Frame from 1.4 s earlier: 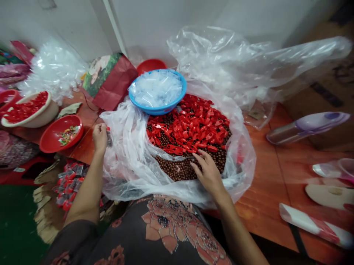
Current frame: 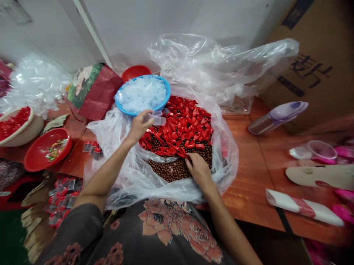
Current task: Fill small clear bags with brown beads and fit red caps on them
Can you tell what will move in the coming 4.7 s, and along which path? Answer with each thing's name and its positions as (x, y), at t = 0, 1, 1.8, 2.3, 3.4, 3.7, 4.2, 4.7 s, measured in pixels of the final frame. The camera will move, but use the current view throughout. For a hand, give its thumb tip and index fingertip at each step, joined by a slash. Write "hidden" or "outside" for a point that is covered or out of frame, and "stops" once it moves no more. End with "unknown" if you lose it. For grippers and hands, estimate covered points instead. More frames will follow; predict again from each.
small clear plastic bag: (157, 119) (164, 141) (156, 144) (170, 171) (194, 173) (198, 173) (197, 171) (188, 163)
small clear plastic bag: (158, 120) (158, 148) stops
small clear plastic bag: (159, 121) (176, 145) stops
small clear plastic bag: (160, 121) (186, 142) stops
left hand: (154, 120)/(154, 114) (159, 139)/(160, 132) (159, 146)/(159, 140) (170, 170)/(175, 161) (192, 175)/(192, 171) (194, 174)/(197, 172) (195, 172)/(196, 170) (185, 166)/(186, 163)
right hand: (188, 159)/(185, 155) (197, 150)/(197, 142) (188, 176)/(186, 177) (186, 191)/(185, 195) (201, 189)/(201, 191) (209, 178)/(206, 178) (205, 151)/(198, 147) (202, 150)/(201, 144)

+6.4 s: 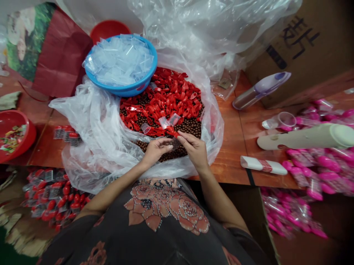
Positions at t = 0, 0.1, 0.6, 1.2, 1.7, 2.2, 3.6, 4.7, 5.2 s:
small clear plastic bag: (174, 143) (174, 143) (175, 143) (171, 143) (170, 144) (170, 146) (166, 154) (159, 156) (66, 132)
red plastic cap: (174, 133) (174, 133) (187, 134) (177, 136) (175, 137) (172, 139) (167, 146) (157, 149) (60, 123)
left hand: (173, 147)/(173, 140) (172, 146)/(172, 140) (173, 148)/(172, 141) (172, 146)/(173, 141) (173, 147)/(174, 141) (174, 147)/(176, 142) (166, 140)/(173, 147) (157, 140)/(167, 140) (50, 116)/(70, 115)
right hand: (179, 137)/(177, 131) (179, 138)/(176, 132) (191, 135)/(188, 128) (180, 139)/(177, 134) (180, 143)/(177, 134) (179, 146)/(175, 138) (165, 158)/(167, 140) (156, 159)/(156, 146) (171, 147)/(169, 135)

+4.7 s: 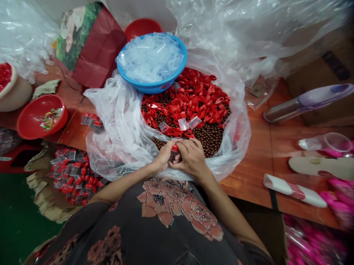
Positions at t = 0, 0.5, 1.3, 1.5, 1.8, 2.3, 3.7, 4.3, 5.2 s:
small clear plastic bag: (175, 155) (95, 118) hidden hidden hidden hidden hidden hidden hidden
small clear plastic bag: (164, 126) (164, 126) (164, 126) (164, 126) (164, 126) (164, 126) (164, 126) (167, 122) (199, 150)
red plastic cap: (175, 148) (91, 109) hidden hidden hidden hidden hidden hidden hidden
bunch of red-capped bead packs: (92, 121) (92, 121) (92, 121) (92, 121) (90, 124) (88, 129) hidden hidden hidden
left hand: (176, 139)/(185, 140) (85, 102)/(100, 103) (70, 116)/(81, 120) (74, 114)/(83, 121) (100, 120)/(92, 112) (92, 131)/(87, 126) (66, 145)/(62, 142) (166, 126)/(171, 120) (202, 151)/(201, 152)
right hand: (172, 157)/(174, 145) (188, 148)/(188, 137) (184, 156)/(181, 150) (183, 156)/(181, 150) (183, 157)/(181, 151) (182, 158)/(180, 152) (180, 154)/(178, 149) (185, 162)/(183, 164) (216, 160)/(212, 154)

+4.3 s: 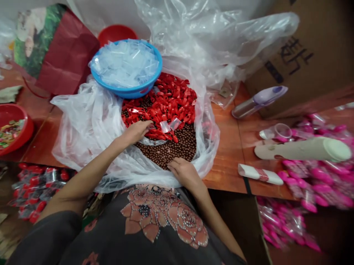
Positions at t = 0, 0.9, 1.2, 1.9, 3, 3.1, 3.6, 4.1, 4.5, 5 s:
small clear plastic bag: (149, 127) (182, 151) (186, 151) (175, 147) (157, 143) (157, 142) (161, 146) (159, 145) (159, 147) (162, 147)
red plastic cap: hidden hidden hidden hidden (163, 137) (163, 138) (173, 141) (166, 144) (165, 144) (167, 147)
left hand: (148, 130)/(153, 124) (184, 152)/(184, 153) (185, 153)/(184, 151) (173, 151)/(174, 145) (153, 142)/(152, 139) (154, 144)/(154, 140) (162, 149)/(163, 143) (163, 149)/(165, 139) (164, 148)/(166, 139) (168, 152)/(164, 138)
right hand: (170, 165)/(168, 166) (197, 158)/(192, 154) (209, 150)/(204, 146) (189, 142)/(182, 137) (167, 139)/(166, 137) (169, 141)/(167, 137) (174, 143)/(174, 136) (172, 150)/(167, 141) (172, 152)/(166, 144) (164, 156)/(165, 139)

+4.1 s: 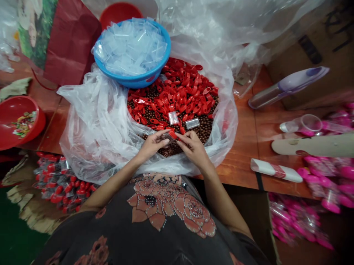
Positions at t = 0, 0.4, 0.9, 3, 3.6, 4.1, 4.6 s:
small clear plastic bag: (174, 118) (174, 118) (174, 118) (174, 118) (178, 118) (168, 138) (183, 141)
small clear plastic bag: (192, 124) (192, 124) (192, 124) (190, 124) (198, 118) stops
left hand: (170, 141)/(172, 130) (171, 140)/(173, 131) (175, 144)/(172, 130) (76, 143)/(71, 126) (175, 121)/(181, 115) (171, 142)/(170, 137) (186, 142)/(185, 140)
right hand: (180, 142)/(174, 133) (179, 144)/(173, 136) (170, 148)/(172, 131) (193, 128)/(189, 118) (197, 123)/(195, 116) (181, 127)/(182, 118) (213, 135)/(218, 125)

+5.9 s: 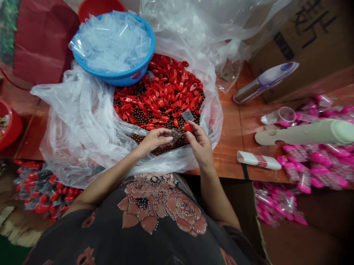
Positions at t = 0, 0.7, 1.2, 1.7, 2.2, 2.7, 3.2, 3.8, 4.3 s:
small clear plastic bag: (175, 135) (174, 139) (171, 137) (171, 137) (167, 139) (163, 139) (164, 141) (163, 138) (157, 146)
red plastic cap: (188, 128) (183, 130) (177, 132) (179, 134) (175, 138) (171, 138) (170, 139) (169, 136) (159, 138)
left hand: (174, 139)/(174, 134) (170, 141)/(172, 136) (169, 140)/(169, 134) (169, 141)/(170, 135) (171, 143)/(173, 132) (170, 141)/(171, 134) (170, 143)/(171, 134) (169, 141)/(165, 127) (157, 131)/(164, 129)
right hand: (188, 133)/(188, 121) (185, 134)/(181, 124) (181, 137)/(177, 127) (182, 136)/(178, 127) (178, 136)/(175, 135) (177, 137)/(176, 133) (174, 144)/(171, 140) (161, 150)/(166, 131) (153, 150)/(159, 136)

